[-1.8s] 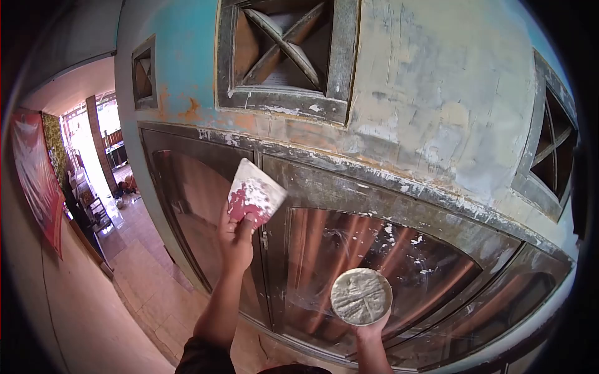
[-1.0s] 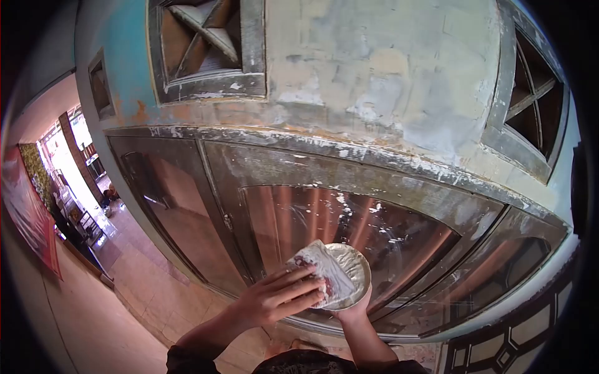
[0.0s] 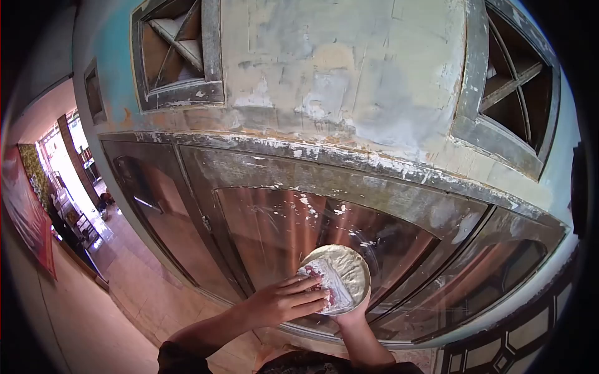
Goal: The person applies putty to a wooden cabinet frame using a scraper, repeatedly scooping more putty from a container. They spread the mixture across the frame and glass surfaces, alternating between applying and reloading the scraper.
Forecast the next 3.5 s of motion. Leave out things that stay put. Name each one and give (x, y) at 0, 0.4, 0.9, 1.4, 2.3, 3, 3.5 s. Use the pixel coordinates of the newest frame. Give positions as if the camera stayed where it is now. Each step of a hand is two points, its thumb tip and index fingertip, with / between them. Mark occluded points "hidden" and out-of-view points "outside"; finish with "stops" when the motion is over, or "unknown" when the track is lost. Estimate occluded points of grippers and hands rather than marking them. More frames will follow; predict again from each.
red plastic putty scraper: (327, 287) (332, 287) (337, 285) (335, 287) (319, 285) (276, 271) (159, 178)
round container of putty: (338, 278) (344, 279) (344, 279) (344, 279) (333, 279) (297, 269) (284, 271)
left hand: (307, 311)/(324, 301) (313, 310)/(331, 300) (316, 309)/(335, 300) (317, 309)/(334, 301) (304, 310)/(317, 301) (255, 293)/(268, 283) (157, 198)/(151, 186)
right hand: (365, 269)/(340, 256) (370, 271)/(345, 257) (370, 271)/(344, 258) (370, 271)/(345, 258) (355, 272)/(327, 260) (320, 259)/(293, 249) (309, 261)/(286, 251)

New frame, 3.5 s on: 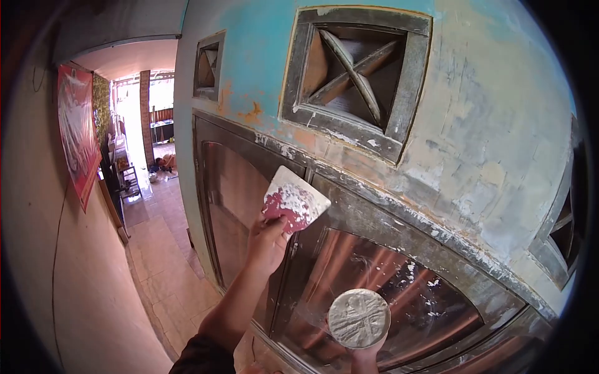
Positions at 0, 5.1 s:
red plastic putty scraper: (294, 200) (320, 162)
left hand: (285, 220)/(281, 204) (316, 186)/(326, 174)

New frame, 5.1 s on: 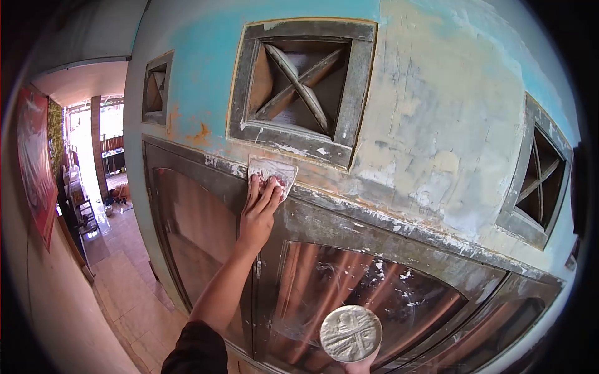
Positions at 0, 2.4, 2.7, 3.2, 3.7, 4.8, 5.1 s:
red plastic putty scraper: (271, 177) (305, 197) (314, 181) (309, 210) (377, 337) (419, 338) (421, 340)
round container of putty: hidden hidden (353, 340) (357, 344) (367, 339) (411, 339) (415, 340)
left hand: (270, 201)/(279, 188) (300, 227)/(314, 213) (305, 213)/(318, 196) (297, 233)/(309, 216) (355, 343)/(369, 342) (400, 358)/(412, 353) (404, 359)/(416, 354)

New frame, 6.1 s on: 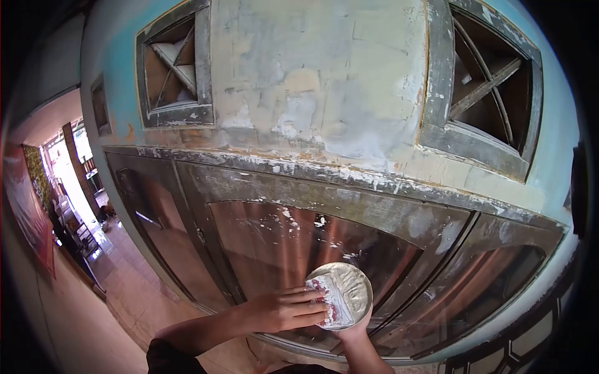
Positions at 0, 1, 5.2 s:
red plastic putty scraper: (328, 300) (279, 297) (158, 151)
round container of putty: (341, 295) (296, 290) (309, 287)
left hand: (307, 323)/(324, 315) (263, 315)/(277, 302) (163, 170)/(165, 156)
right hand: (367, 285)/(340, 272) (298, 286)/(286, 272) (324, 293)/(317, 279)

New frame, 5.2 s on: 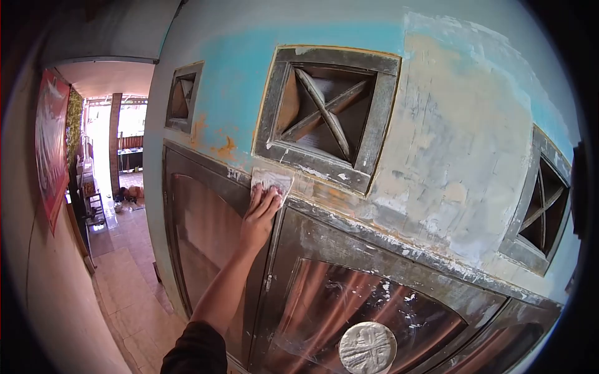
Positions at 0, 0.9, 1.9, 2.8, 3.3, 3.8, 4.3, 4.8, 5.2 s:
red plastic putty scraper: (271, 187) (281, 184) (298, 189) (300, 205) (312, 213) (316, 213) (319, 209) (321, 211) (326, 199)
round container of putty: (368, 348) hidden hidden (366, 358) (366, 359) (365, 361) (367, 359) stops
left hand: (268, 209)/(279, 197) (280, 206)/(290, 194) (294, 214)/(306, 205) (295, 228)/(309, 218) (309, 235)/(322, 225) (310, 236)/(324, 228) (314, 235)/(329, 224) (317, 236)/(330, 227) (320, 227)/(334, 217)

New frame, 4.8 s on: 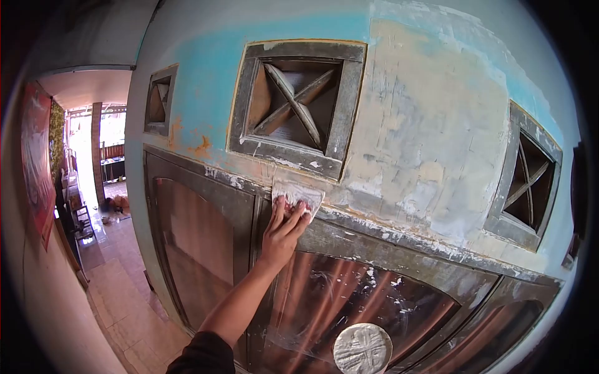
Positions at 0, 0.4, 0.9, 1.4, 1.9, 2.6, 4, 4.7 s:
red plastic putty scraper: (297, 201) (300, 188) (298, 207) (312, 199) (315, 193) (317, 218) (401, 336) (391, 340)
round container of putty: (363, 349) (365, 348) (363, 350) (363, 351) (360, 347) (362, 345) (398, 336) (390, 338)
left hand: (295, 226)/(307, 216) (296, 216)/(309, 206) (303, 230)/(312, 222) (314, 226)/(323, 218) (311, 221)/(321, 215) (316, 245)/(325, 238) (385, 355)/(395, 350) (375, 360)/(387, 352)
right hand: (376, 357)/(370, 344) (379, 356)/(372, 343) (377, 357)/(371, 346) (376, 357)/(369, 346) (374, 356)/(367, 342) (378, 349)/(368, 335) (417, 330)/(403, 317) (409, 332)/(389, 321)

